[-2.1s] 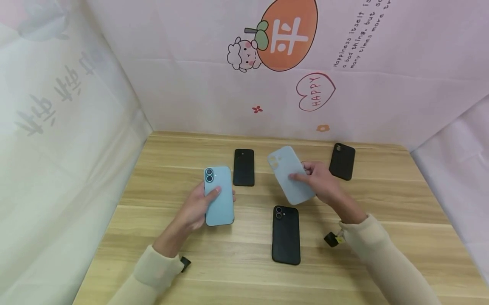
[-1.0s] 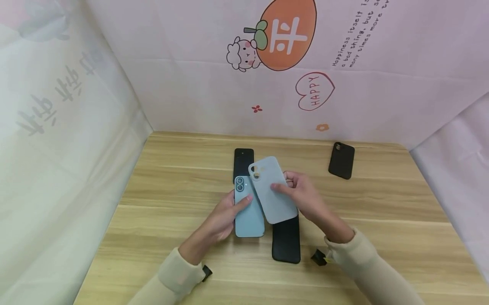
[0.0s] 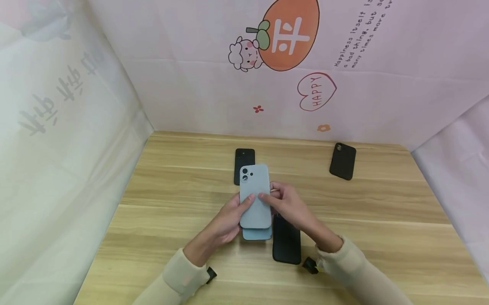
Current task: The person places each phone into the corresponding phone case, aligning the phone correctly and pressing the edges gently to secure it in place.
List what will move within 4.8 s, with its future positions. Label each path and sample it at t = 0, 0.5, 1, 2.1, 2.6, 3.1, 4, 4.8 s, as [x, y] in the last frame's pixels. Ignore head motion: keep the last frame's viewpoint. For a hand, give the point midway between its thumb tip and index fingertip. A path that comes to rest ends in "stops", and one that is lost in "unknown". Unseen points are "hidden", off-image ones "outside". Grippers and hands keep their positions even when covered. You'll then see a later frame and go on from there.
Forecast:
light blue phone: [256, 215] [257, 217] [261, 224] [265, 224] [266, 227] [266, 228] [267, 227] [264, 222]
pale blue phone case: [255, 197] [255, 199] [263, 210] [265, 223] [266, 226] [266, 227] [267, 227] [264, 222]
left hand: [260, 192] [260, 193] [271, 203] [274, 213] [275, 215] [275, 208] [275, 209] [269, 204]
right hand: [265, 194] [273, 188] [270, 178] [269, 190] [270, 194] [270, 194] [273, 194] [277, 193]

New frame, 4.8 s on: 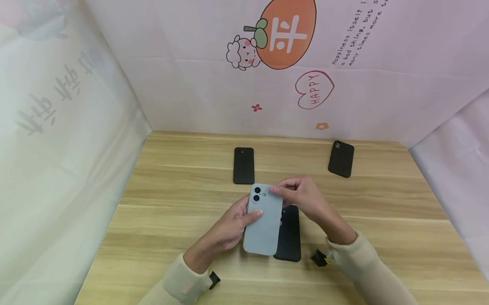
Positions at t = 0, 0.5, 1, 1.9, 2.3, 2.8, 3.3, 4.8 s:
light blue phone: [263, 219] [263, 221] [266, 220] [256, 200] [257, 202] [258, 215] stops
pale blue phone case: [263, 219] [263, 221] [266, 220] [256, 200] [257, 202] [258, 215] stops
left hand: [268, 202] [268, 202] [267, 208] [254, 194] [255, 194] [259, 198] [257, 196] [258, 200]
right hand: [276, 191] [275, 192] [279, 192] [269, 205] [270, 209] [272, 219] [276, 210] [284, 203]

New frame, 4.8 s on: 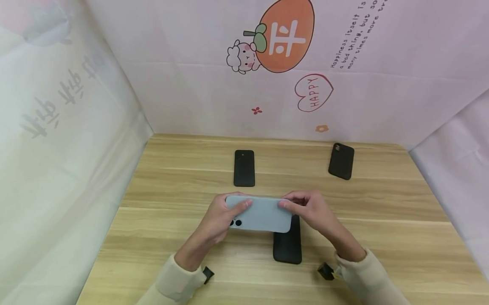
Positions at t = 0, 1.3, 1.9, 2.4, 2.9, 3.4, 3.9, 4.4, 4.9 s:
light blue phone: [259, 213] [257, 211] [253, 206] [253, 207] [253, 207] [254, 208] [258, 220] [257, 215] [254, 204]
pale blue phone case: [259, 213] [257, 211] [253, 206] [253, 207] [253, 207] [254, 208] [258, 220] [257, 215] [254, 204]
left hand: [258, 201] [256, 200] [252, 196] [250, 196] [250, 195] [250, 197] [258, 208] [253, 201] [249, 199]
right hand: [284, 205] [287, 204] [280, 213] [278, 216] [278, 218] [279, 216] [274, 215] [273, 211] [272, 208]

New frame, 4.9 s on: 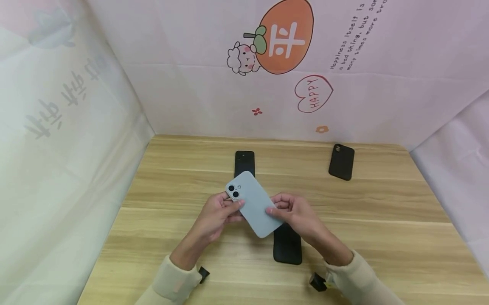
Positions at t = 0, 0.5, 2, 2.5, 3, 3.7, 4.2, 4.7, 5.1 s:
light blue phone: [254, 204] [251, 215] [246, 231] stops
pale blue phone case: [254, 204] [251, 215] [246, 231] stops
left hand: [249, 199] [246, 207] [242, 220] [240, 218] [240, 217] [236, 188] [240, 174] [249, 170] [249, 171]
right hand: [272, 208] [267, 214] [260, 235] [260, 235] [260, 234] [288, 196] [343, 167] [349, 168] [347, 163]

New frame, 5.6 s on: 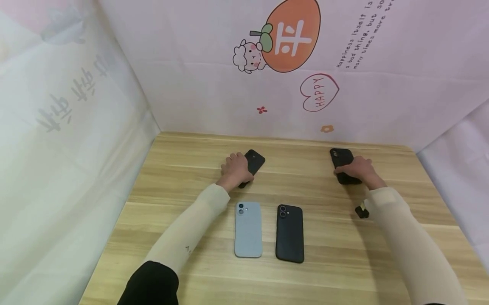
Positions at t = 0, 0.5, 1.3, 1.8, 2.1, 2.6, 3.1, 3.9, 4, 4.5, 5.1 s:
black phone: [251, 168] [252, 169] [250, 169] [251, 166] [256, 166] [265, 172] [266, 181] [268, 191] [269, 192] [269, 194] [272, 196]
black phone case: [345, 165] [341, 162] [338, 162] [333, 155] [321, 150] [301, 151] [285, 159] [269, 167] [269, 169] [270, 173] [275, 180]
left hand: [251, 169] [254, 169] [255, 167] [257, 162] [261, 160] [269, 163] [273, 168] [273, 171] [272, 172] [274, 174] [279, 181]
right hand: [352, 166] [350, 164] [345, 164] [337, 154] [323, 147] [304, 147] [288, 155] [275, 162] [274, 163] [286, 160] [284, 148]

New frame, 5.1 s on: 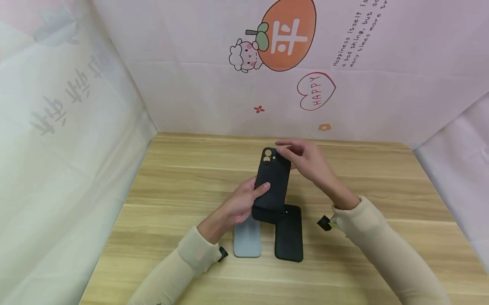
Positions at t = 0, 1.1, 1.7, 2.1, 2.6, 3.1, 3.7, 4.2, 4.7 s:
black phone: [270, 196] [272, 194] [273, 195] [271, 195] [268, 193] [267, 193] [268, 192] [268, 193] [263, 184]
black phone case: [272, 180] [272, 193] [273, 195] [271, 195] [268, 193] [267, 193] [268, 192] [268, 193] [263, 184]
left hand: [276, 180] [281, 188] [281, 189] [280, 188] [275, 187] [274, 187] [272, 185] [271, 188] [264, 180]
right hand: [282, 147] [270, 163] [270, 164] [272, 163] [278, 166] [281, 168] [282, 168] [284, 173] [278, 189]

